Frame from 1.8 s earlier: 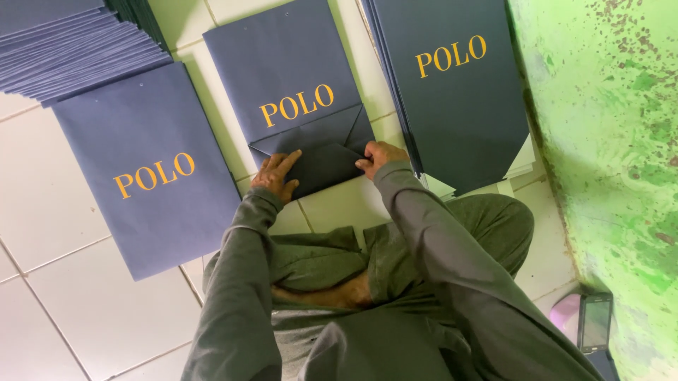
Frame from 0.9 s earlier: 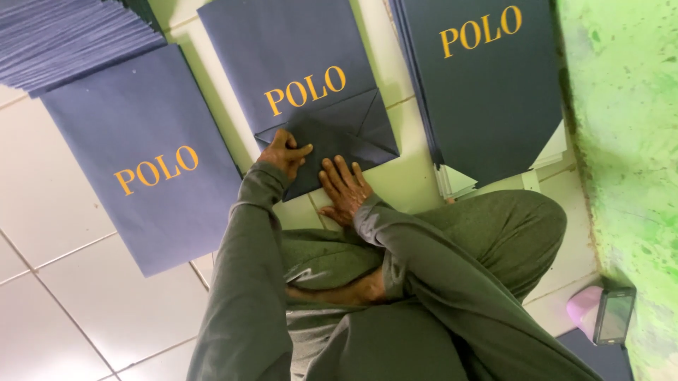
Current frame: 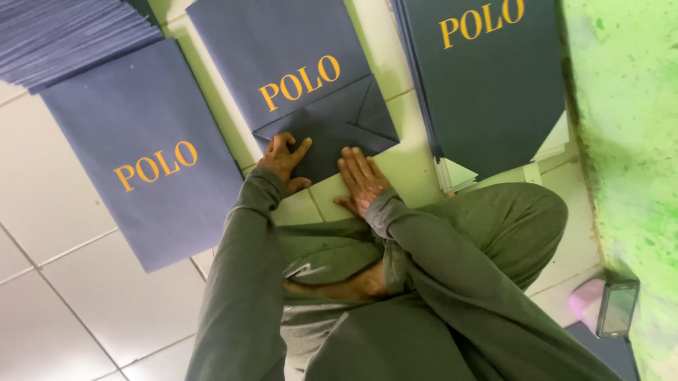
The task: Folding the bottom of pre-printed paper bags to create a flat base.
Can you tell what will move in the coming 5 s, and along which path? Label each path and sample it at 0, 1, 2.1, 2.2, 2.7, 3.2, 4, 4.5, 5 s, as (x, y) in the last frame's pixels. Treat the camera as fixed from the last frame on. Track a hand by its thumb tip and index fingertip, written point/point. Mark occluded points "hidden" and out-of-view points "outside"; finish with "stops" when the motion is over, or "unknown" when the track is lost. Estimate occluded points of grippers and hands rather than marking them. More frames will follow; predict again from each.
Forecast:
navy POLO paper bag: (295, 78) (292, 68) (290, 71) (293, 72) (288, 68) (288, 88) (277, 151) (283, 155) (177, 143)
left hand: (307, 185)/(311, 140) (305, 181)/(307, 135) (323, 157)/(294, 133) (324, 159)/(299, 134) (326, 160)/(301, 136) (336, 179)/(311, 145) (258, 249)/(240, 230) (271, 243)/(232, 214) (165, 265)/(113, 244)
right hand: (335, 205)/(340, 161) (355, 161)/(387, 133) (326, 175)/(349, 138) (323, 171)/(336, 134) (341, 145)/(379, 109) (339, 176)/(343, 162) (348, 200)/(352, 184) (341, 186)/(347, 168) (253, 205)/(258, 181)

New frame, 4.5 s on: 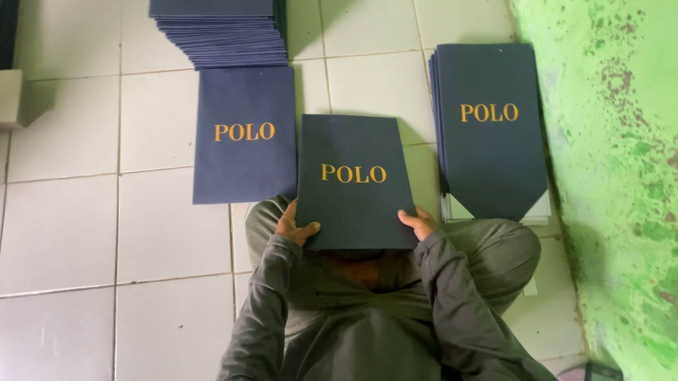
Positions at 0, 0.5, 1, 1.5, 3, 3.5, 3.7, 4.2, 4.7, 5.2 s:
navy POLO paper bag: (354, 180) outside outside (83, 30) (211, 30) stops
navy POLO paper bag with white corners: (490, 127) (490, 127) (490, 127) (490, 127) (477, 73) (485, 66) (484, 56) (425, 19) (336, 59) (339, 120)
left hand: (322, 224)/(303, 196) (251, 195)/(230, 169) (196, 178)/(182, 166) (204, 188)/(189, 169) (423, 144)/(409, 127) (422, 137)/(402, 125) (410, 125)/(404, 121) (296, 97)/(282, 62) (249, 89)/(193, 9) (292, 5)/outside
right hand: (389, 210)/(397, 205) (333, 176)/(340, 167) (274, 163)/(289, 147) (275, 179)/(289, 158) (509, 163)/(524, 154) (508, 153)/(512, 150) (497, 139)/(503, 133) (448, 91)/(446, 83) (441, 72)/(429, 95) (372, 76)/(362, 44)

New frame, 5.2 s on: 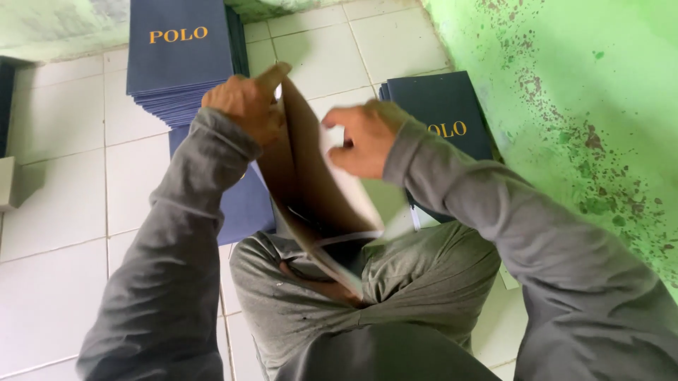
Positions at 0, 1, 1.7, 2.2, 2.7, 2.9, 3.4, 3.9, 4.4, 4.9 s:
navy POLO paper bag with white corners: (318, 190) (328, 137) (341, 132) (353, 130) (368, 133) (372, 136) (336, 129) (358, 124) (354, 123) (350, 122)
left hand: (267, 103)/(283, 65) (364, 252)/(347, 184) (312, 201)/(338, 188) (326, 208)/(352, 197) (328, 216)/(335, 210) (321, 206)/(324, 196) (317, 175)/(315, 164) (309, 154)/(268, 115) (340, 176)/(288, 152) (334, 175)/(289, 152)
right hand: (339, 148)/(327, 125) (361, 144)/(360, 145) (401, 177)/(372, 181) (405, 183)/(390, 186) (417, 190)/(405, 178) (414, 182)/(400, 164) (374, 155)/(363, 140) (367, 213)/(352, 169) (366, 207)/(362, 163) (405, 149)/(411, 131)

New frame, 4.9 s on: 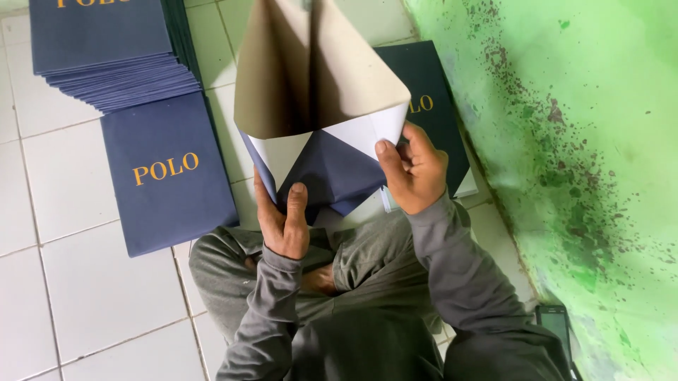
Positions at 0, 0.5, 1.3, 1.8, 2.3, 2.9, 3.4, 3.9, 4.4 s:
navy POLO paper bag with white corners: (320, 116) (319, 121) (335, 106) (350, 105) (348, 108) (343, 109) (349, 133) (327, 139) (312, 122)
left hand: (304, 175)/(253, 149) (295, 191)/(269, 160) (290, 185)/(272, 154) (296, 174)/(281, 152) (274, 139)/(279, 157) (251, 119)/(260, 116) (264, 141)/(269, 153) (254, 162)/(258, 169) (285, 177)/(274, 161)
right hand: (382, 145)/(388, 124) (382, 148)/(381, 140) (315, 143)/(318, 135) (318, 152)/(307, 132) (320, 152)/(299, 133) (308, 142)/(280, 109) (272, 98)/(272, 114) (311, 87)/(276, 66) (351, 165)/(334, 144)

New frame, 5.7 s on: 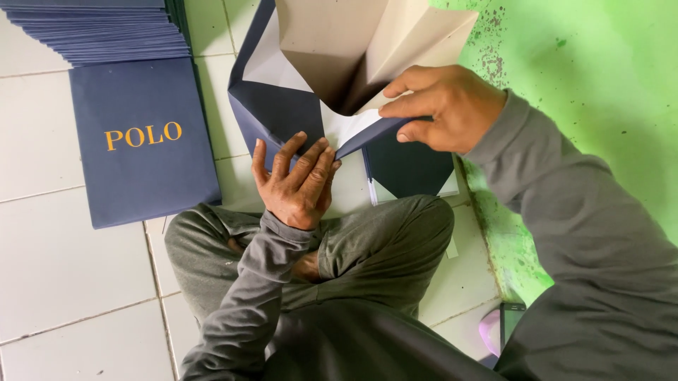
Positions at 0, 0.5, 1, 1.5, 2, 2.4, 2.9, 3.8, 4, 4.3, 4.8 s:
navy POLO paper bag with white corners: (334, 90) (340, 88) (341, 80) (345, 76) (337, 108) (293, 120) (311, 99) (314, 122) (313, 124) (329, 123) (336, 128)
left hand: (335, 157)/(330, 147) (345, 149)/(342, 141) (350, 146)/(351, 138) (336, 168)/(343, 153) (227, 140)/(244, 133) (202, 55)/(197, 57) (354, 173)/(317, 150) (266, 179)/(306, 175) (275, 193)/(288, 180) (282, 198)/(295, 190) (307, 210)/(310, 198)
right hand: (409, 136)/(388, 114) (390, 119)/(389, 125) (365, 131)/(372, 144) (407, 104)/(404, 115) (456, 45)/(456, 14) (397, 183)/(377, 106) (373, 147)/(380, 144) (390, 160)/(360, 150) (390, 162)/(358, 142) (384, 157)/(357, 135) (389, 163)/(366, 143)

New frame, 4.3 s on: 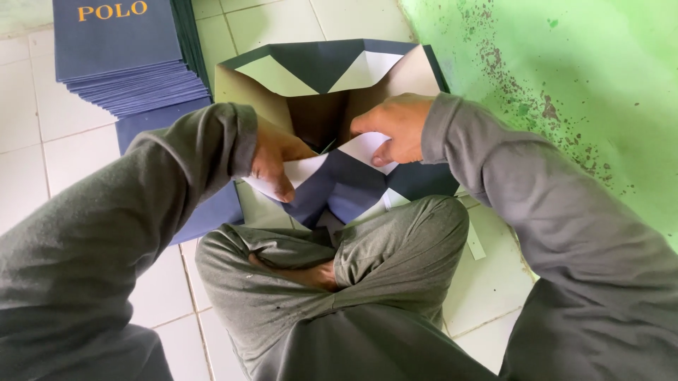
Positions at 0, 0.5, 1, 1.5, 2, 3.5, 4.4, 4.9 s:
navy POLO paper bag with white corners: (323, 132) (332, 136) (314, 125) (317, 115) (323, 108) (339, 106) (298, 108) (299, 104)
left hand: (286, 206)/(299, 198) (311, 216)/(314, 205) (295, 183)/(295, 177) (240, 150)/(194, 128) (308, 193)/(278, 162) (257, 107)/(273, 133) (355, 174)/(337, 160) (346, 169)/(341, 161)
right hand: (379, 158)/(352, 140) (385, 163)/(363, 147) (335, 221)/(318, 157) (326, 224)/(317, 170) (302, 175)/(299, 110) (297, 176)/(300, 134) (359, 109)/(355, 96) (387, 140)/(366, 121)

